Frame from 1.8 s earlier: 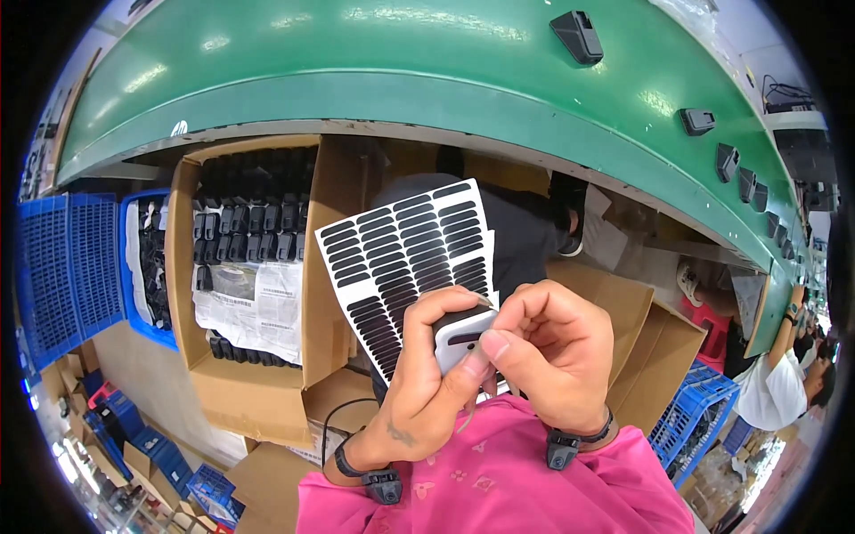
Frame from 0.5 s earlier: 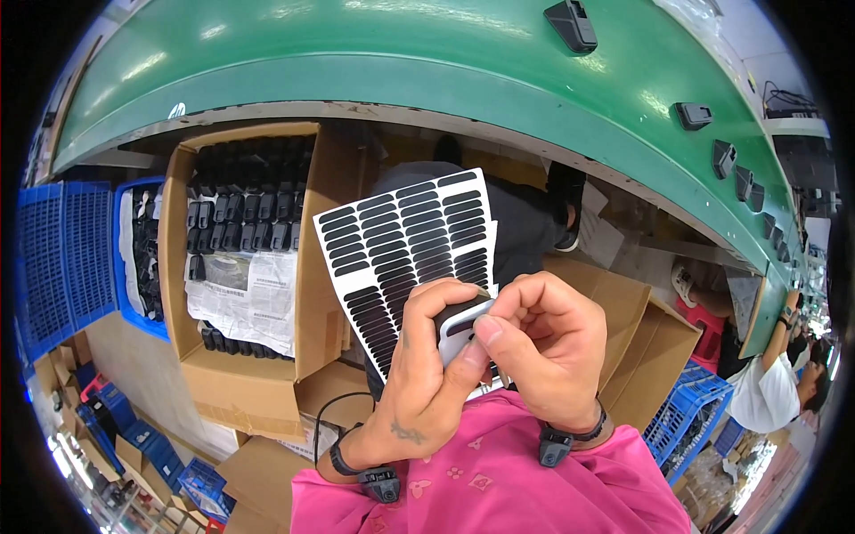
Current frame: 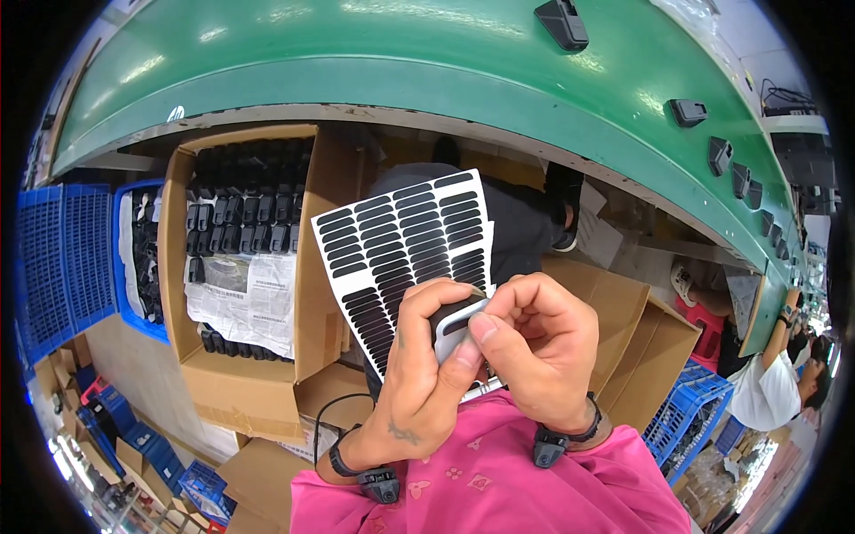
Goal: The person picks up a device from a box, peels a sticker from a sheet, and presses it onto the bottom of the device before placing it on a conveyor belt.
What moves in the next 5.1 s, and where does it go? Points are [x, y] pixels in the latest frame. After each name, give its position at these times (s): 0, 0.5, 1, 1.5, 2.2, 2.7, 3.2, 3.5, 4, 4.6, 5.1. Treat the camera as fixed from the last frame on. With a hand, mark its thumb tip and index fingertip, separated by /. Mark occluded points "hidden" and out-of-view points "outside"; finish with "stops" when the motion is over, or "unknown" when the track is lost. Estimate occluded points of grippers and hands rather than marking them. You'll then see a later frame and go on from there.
black device with grey base: [458, 330] [450, 330] [446, 330] [443, 330] [453, 348] [511, 376] [517, 319] [515, 330] [521, 335] stops
black oblong sticker: [457, 324] [448, 324] [444, 307] [440, 304] [455, 346] [545, 375] [542, 301] [527, 319] [526, 330] stops
left hand: [471, 345]/[459, 293] [464, 345]/[451, 290] [456, 334]/[446, 283] [443, 326]/[441, 278] [466, 355]/[454, 317] [521, 379]/[524, 332] [525, 319]/[524, 271] [515, 333]/[519, 289] [524, 347]/[531, 294] stops
right hand: [482, 321]/[490, 319] [474, 324]/[481, 317] [477, 309]/[491, 311] [494, 302]/[484, 286] [487, 364]/[495, 360] [576, 392]/[577, 394] [563, 310]/[571, 313] [551, 319]/[563, 317] [545, 334]/[558, 326] [546, 338]/[561, 332] [541, 332]/[555, 331]

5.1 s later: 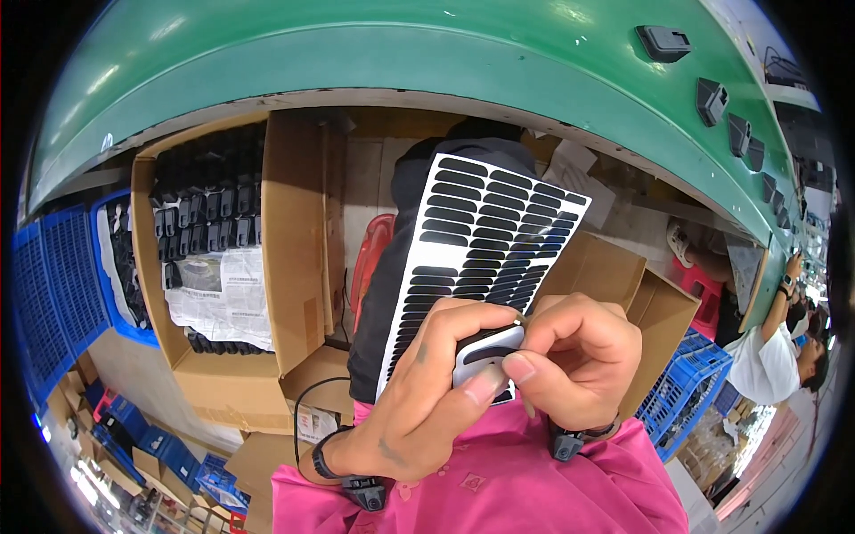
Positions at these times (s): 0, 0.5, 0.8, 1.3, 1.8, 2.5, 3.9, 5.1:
black device with grey base: [486, 358] [482, 351] [479, 348] [461, 335] [445, 324] [455, 348] [483, 325] [493, 348]
white sheets of black stickers: [478, 270] [478, 270] [478, 270] [478, 270] [475, 281] [474, 278] [484, 280] [507, 279]
black oblong sticker: [489, 354] [486, 351] [479, 350] [459, 318] [439, 293] [450, 330] [442, 324] hidden
black oblong sticker: hidden hidden hidden hidden hidden hidden [495, 171] [563, 256]
left hand: [487, 376]/[502, 311] [468, 375]/[491, 308] [472, 373]/[485, 306] [445, 333]/[467, 285] [425, 306]/[447, 272] [483, 340]/[477, 310] [495, 329]/[470, 276] [522, 365]/[523, 284]

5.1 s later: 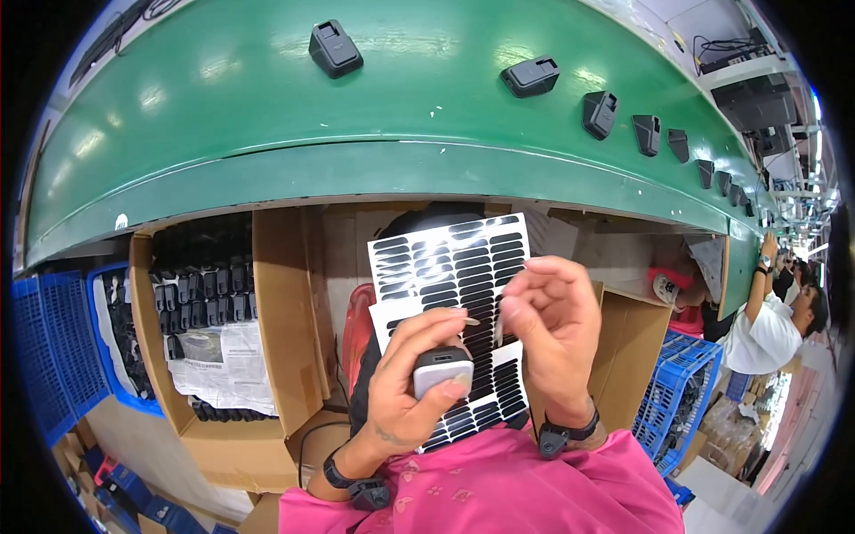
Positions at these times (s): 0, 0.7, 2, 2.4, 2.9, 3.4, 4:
black device with grey base: [442, 372] [445, 366] [465, 382] [462, 377] [452, 374] stops
black oblong sticker: [489, 296] [482, 306] [466, 386] [461, 380] [449, 377] [445, 366] [448, 359]
left hand: [466, 382]/[459, 323] [468, 377]/[457, 312] [479, 396]/[465, 342] [480, 391]/[460, 339] [471, 388]/[453, 338] [449, 387]/[450, 327] [440, 376]/[450, 330]
right hand: [513, 307]/[526, 284] [504, 310]/[506, 292] [487, 384]/[496, 373] [481, 378]/[492, 368] [468, 372]/[484, 364] [466, 363]/[482, 356] [466, 360]/[484, 350]

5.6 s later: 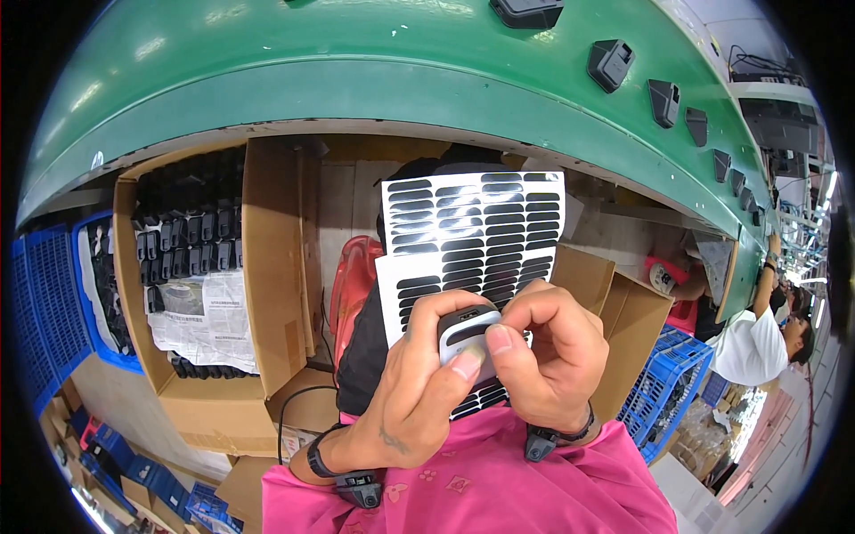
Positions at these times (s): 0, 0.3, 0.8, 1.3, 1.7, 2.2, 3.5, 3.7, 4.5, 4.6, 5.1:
black device with grey base: [469, 340] [468, 339] [448, 347] [400, 307] [209, 289] [182, 291] [163, 300] stops
black device with grey base: outside outside outside outside outside outside [413, 182] [468, 289] [458, 290] [460, 289] [493, 325]
white sheets of black stickers: [470, 283] [470, 283] [470, 283] [470, 283] [470, 283] [470, 283] [494, 300] [472, 299] [479, 293] [486, 280] [486, 280]
black oblong sticker: [468, 334] [465, 330] [444, 332] hidden hidden hidden hidden hidden hidden hidden hidden
black oblong sticker: hidden hidden hidden hidden hidden hidden hidden hidden [511, 188] [525, 184] [537, 321]
left hand: [469, 354]/[472, 299] [466, 352]/[471, 297] [445, 346]/[455, 295] [419, 297]/[419, 288] [210, 279]/[205, 281] [186, 299]/[171, 303] [442, 195]/[426, 106] [485, 315]/[491, 255] [478, 312]/[481, 250] [479, 309]/[481, 249] [518, 336]/[516, 273]
right hand: [491, 329]/[510, 323] [488, 327]/[509, 322] [482, 321]/[498, 306] [593, 250]/[590, 249] [661, 180]/[633, 175] [659, 172]/[642, 170] [554, 222]/[569, 202] [518, 201]/[534, 191] [535, 182]/[534, 188] [554, 188]/[550, 191] [577, 322]/[574, 317]

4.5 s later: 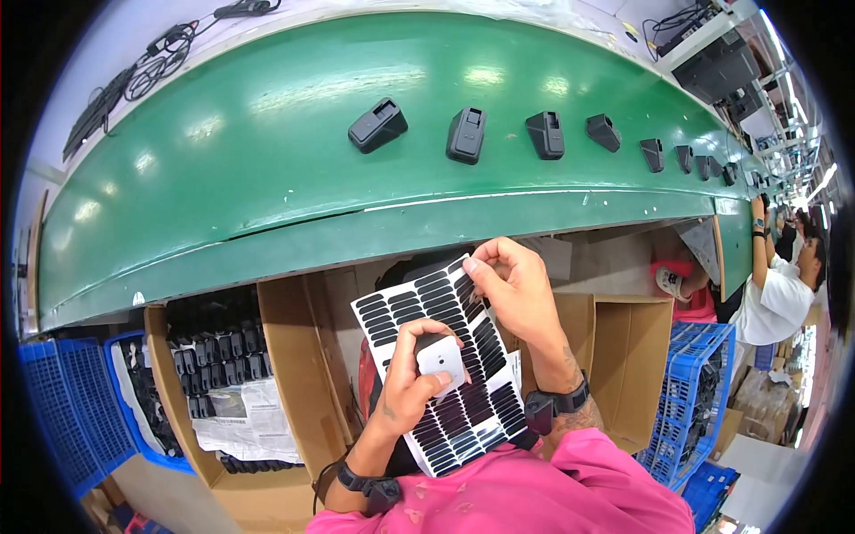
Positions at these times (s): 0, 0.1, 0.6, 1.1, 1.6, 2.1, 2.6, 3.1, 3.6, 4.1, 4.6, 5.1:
black device with grey base: [440, 363] [441, 362] [465, 383] [469, 393] [473, 391] [473, 391] [467, 393] [466, 391] [449, 390] [451, 394] [486, 368] [498, 383]
white sheets of black stickers: [441, 363] [438, 353] [438, 353] [438, 353] [438, 353] [438, 353] [438, 353] [438, 353] [438, 353] [438, 353] [447, 376] [450, 384]
black oblong sticker: [458, 272] [465, 267] [477, 374] [465, 390] [467, 388] [467, 387] [462, 388] [463, 390] [435, 374] hidden hidden hidden
left hand: [450, 377]/[443, 329] [450, 374]/[442, 329] [472, 388]/[463, 342] [477, 401]/[467, 360] [478, 399]/[468, 361] [477, 399]/[467, 362] [474, 401]/[462, 362] [476, 403]/[458, 359] [450, 389]/[440, 350] [466, 404]/[454, 367] [503, 375]/[488, 338] [510, 386]/[495, 354]
right hand: [475, 261]/[478, 265] [489, 262]/[488, 265] [508, 367]/[509, 363] [495, 386]/[497, 378] [496, 385]/[499, 378] [495, 384]/[498, 377] [491, 384]/[491, 379] [482, 381]/[488, 376] [489, 365]/[482, 374] [482, 400]/[480, 377] [468, 293]/[462, 274] [462, 318]/[464, 306]

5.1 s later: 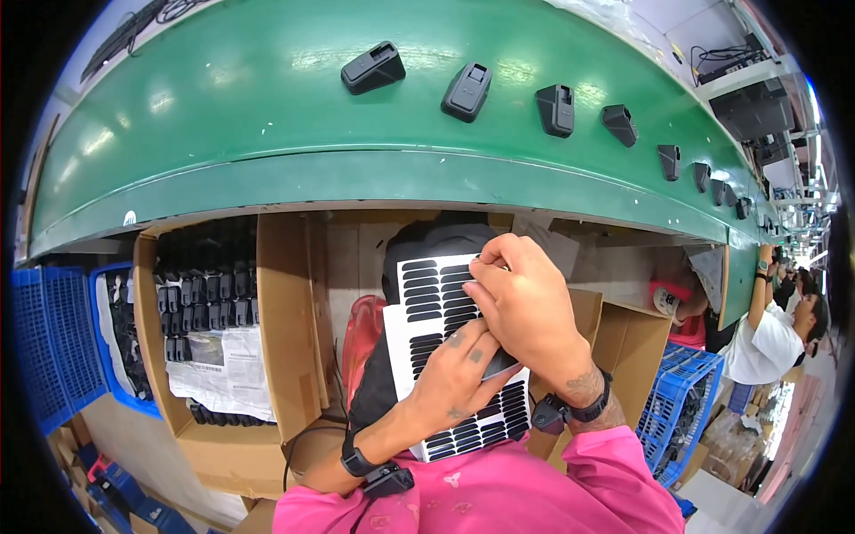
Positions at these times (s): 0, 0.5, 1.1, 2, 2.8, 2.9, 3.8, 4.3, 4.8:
black device with grey base: [501, 363] [486, 353] [472, 367] [440, 348] [473, 369] stops
white sheets of black stickers: [458, 354] [465, 358] [465, 358] [476, 350] [443, 333] stops
black oblong sticker: hidden [526, 280] [490, 356] [534, 316] [486, 366] [486, 367] [481, 369] [478, 367] [474, 368]
left hand: [515, 367]/[507, 330] [494, 358]/[484, 309] [492, 375]/[475, 332] [452, 352]/[439, 318] [477, 376]/[468, 327] [479, 383]/[472, 331] [484, 385]/[471, 337] [483, 384]/[468, 337] [480, 383]/[464, 337]
right hand: [480, 286]/[485, 273] [542, 289]/[545, 284] [517, 360]/[522, 347] [548, 324]/[552, 324] [511, 367]/[515, 357] [510, 370]/[514, 360] [505, 372]/[509, 360] [499, 366]/[505, 357] [494, 365]/[502, 359]

